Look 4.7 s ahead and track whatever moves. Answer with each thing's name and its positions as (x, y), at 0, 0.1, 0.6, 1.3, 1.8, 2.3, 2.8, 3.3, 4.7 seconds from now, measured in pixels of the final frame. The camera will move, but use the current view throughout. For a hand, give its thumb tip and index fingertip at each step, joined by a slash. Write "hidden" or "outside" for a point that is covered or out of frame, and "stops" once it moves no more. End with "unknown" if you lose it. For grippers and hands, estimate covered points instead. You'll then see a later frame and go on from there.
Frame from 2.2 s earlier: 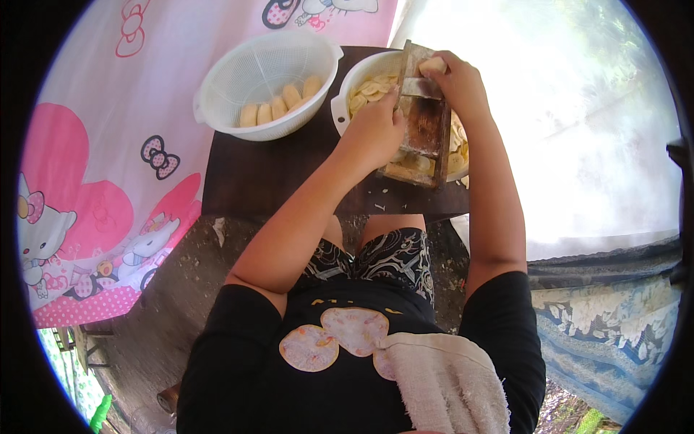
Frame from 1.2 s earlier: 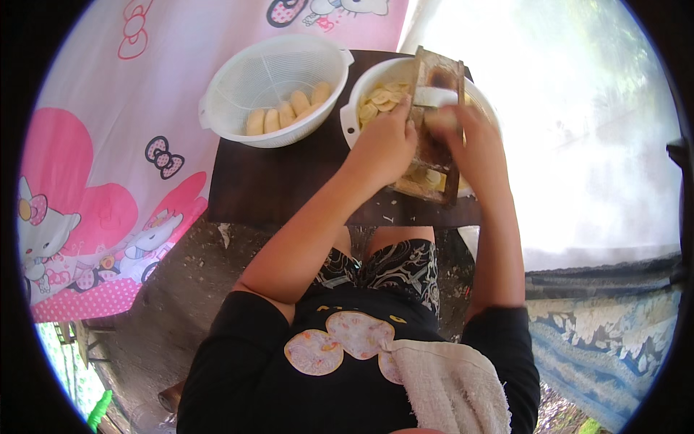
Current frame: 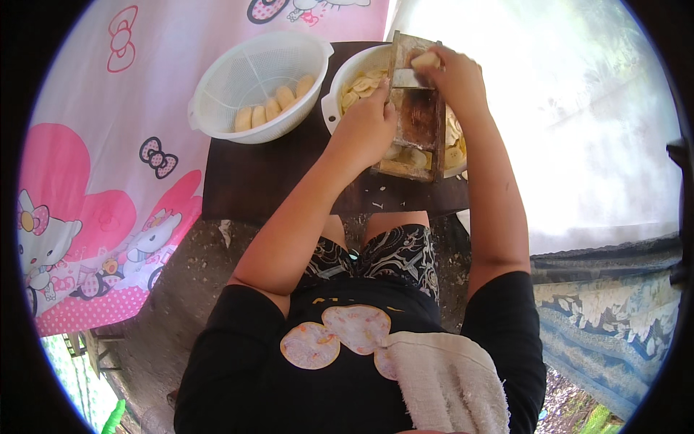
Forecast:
short peeled banana piece: (425, 62) (430, 52) (427, 54) (425, 72) (429, 54) (425, 83) (423, 121) (421, 124) (429, 60)
right hand: (428, 70)/(432, 55) (431, 59)/(435, 46) (423, 62)/(430, 50) (427, 79)/(430, 63) (427, 60)/(433, 46) (426, 89)/(428, 73) (430, 119)/(432, 105) (427, 123)/(429, 106) (425, 58)/(432, 45)

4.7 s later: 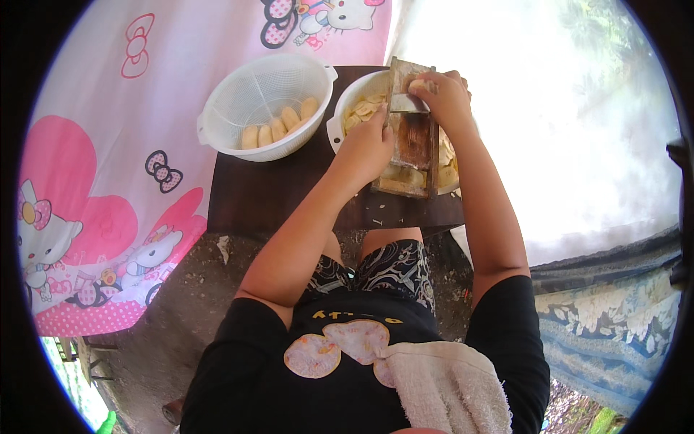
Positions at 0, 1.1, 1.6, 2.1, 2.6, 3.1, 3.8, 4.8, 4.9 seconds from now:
wooden mandoline slicer: (410, 129) (451, 152) stops
short peeled banana piece: (421, 87) (467, 109) (459, 155) (464, 135) (464, 128) (464, 123) (456, 157) (469, 121) (463, 143)
left hand: (388, 128)/(381, 104) (432, 146)/(427, 121) stops
right hand: (417, 84)/(423, 73) (467, 118)/(471, 101) (463, 157)/(468, 143) (462, 141)/(468, 129) (462, 132)/(469, 122) (463, 124)/(471, 116) (454, 153)/(462, 140) (463, 122)/(469, 114) (459, 145)/(464, 135)

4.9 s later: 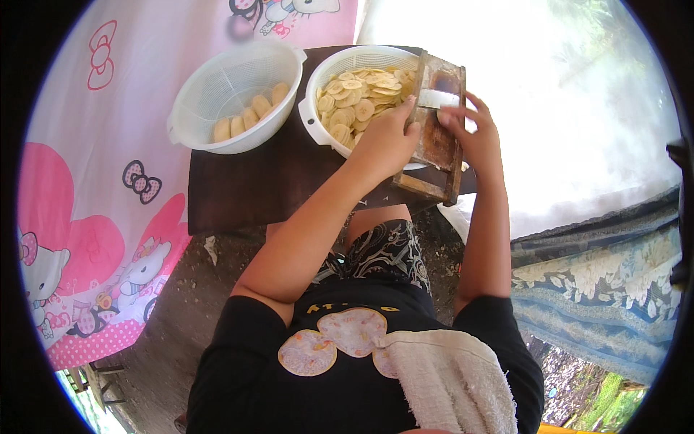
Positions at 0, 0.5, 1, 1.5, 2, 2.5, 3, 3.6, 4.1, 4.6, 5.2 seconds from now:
wooden mandoline slicer: (434, 127) (436, 127) (437, 128) (438, 129) (438, 128) (436, 127) (439, 124) (354, 75) (367, 103) stops
peeled banana: (221, 130) (221, 130) (221, 130) (221, 130) (221, 130) (221, 130) (221, 130) hidden hidden (220, 131) (384, 51)
left hand: (417, 125)/(410, 97) (415, 125)/(407, 97) (415, 125)/(406, 97) (415, 125)/(407, 97) (412, 127)/(404, 103) (414, 127)/(406, 98) (398, 125)/(401, 91) (325, 74)/(323, 57) (278, 62)/(276, 51) (228, 129)/(229, 117) (382, 60)/(372, 39)
right hand: (441, 119)/(445, 109) (440, 109)/(443, 101) (440, 99)/(443, 95) (443, 101)/(443, 101) (444, 95)/(445, 96) (448, 83)/(451, 83) (489, 55)/(485, 56) (456, 128)/(455, 127) (455, 145)/(454, 143) (487, 149)/(486, 139) (378, 85)/(394, 47)

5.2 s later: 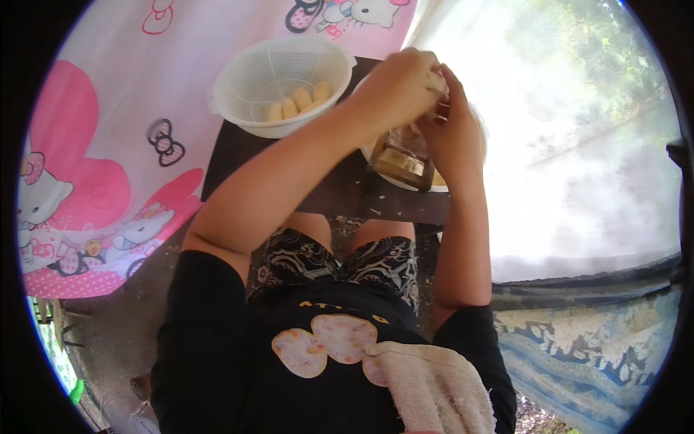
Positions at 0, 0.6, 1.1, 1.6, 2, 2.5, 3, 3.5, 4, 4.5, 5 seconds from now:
wooden mandoline slicer: (411, 139) (412, 122) (408, 124) (407, 125) (412, 127) (415, 129) stops
peeled banana: (437, 84) (469, 100) (438, 127) (431, 129) (433, 92) (431, 92) (434, 84) stops
left hand: (428, 89)/(424, 66) (413, 100)/(396, 77) (389, 128)/(380, 101) (392, 134)/(382, 101) stops
right hand: (420, 111)/(442, 79) (464, 97)/(484, 82) (432, 136)/(458, 96) (426, 127)/(448, 94) (429, 100)/(447, 73) (423, 98)/(442, 71) (426, 92)/(445, 70) (422, 88)/(441, 65) (429, 92)/(447, 71) (425, 90)/(445, 68) (425, 95)/(441, 72)

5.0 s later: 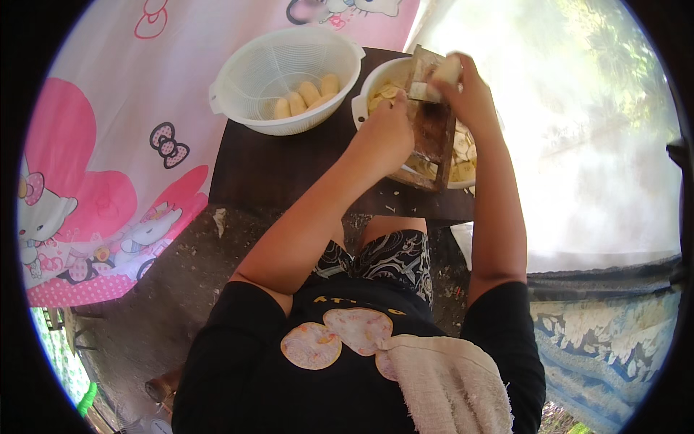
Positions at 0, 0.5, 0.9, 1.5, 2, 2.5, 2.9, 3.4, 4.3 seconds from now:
peeled banana: (445, 74) (447, 75) (439, 59) (437, 80) (442, 77) (440, 81) (442, 62) (444, 61) (435, 71)
right hand: (436, 86)/(452, 61) (438, 85)/(454, 59) (429, 67)/(447, 48) (428, 91)/(444, 63) (432, 89)/(449, 64) (430, 92)/(449, 66) (431, 72)/(449, 48) (430, 69)/(449, 50) (427, 85)/(442, 60)

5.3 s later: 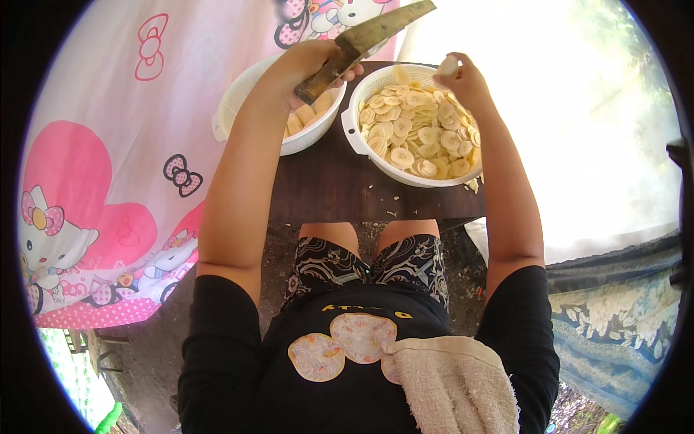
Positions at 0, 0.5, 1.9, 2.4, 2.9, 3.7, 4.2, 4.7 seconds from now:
wooden mandoline slicer: (363, 46) (419, 120) (463, 155) stops
peeled banana: (447, 69) (499, 107) (487, 103) (486, 103) (487, 103) (473, 133) stops
left hand: (342, 53)/(359, 59) (392, 120)/(389, 98) (440, 151)/(442, 126) stops
right hand: (433, 76)/(448, 57) (483, 106)/(505, 93) (474, 121)/(491, 91) (475, 120)/(489, 94) (475, 117)/(488, 92) (464, 145)/(479, 111) stops

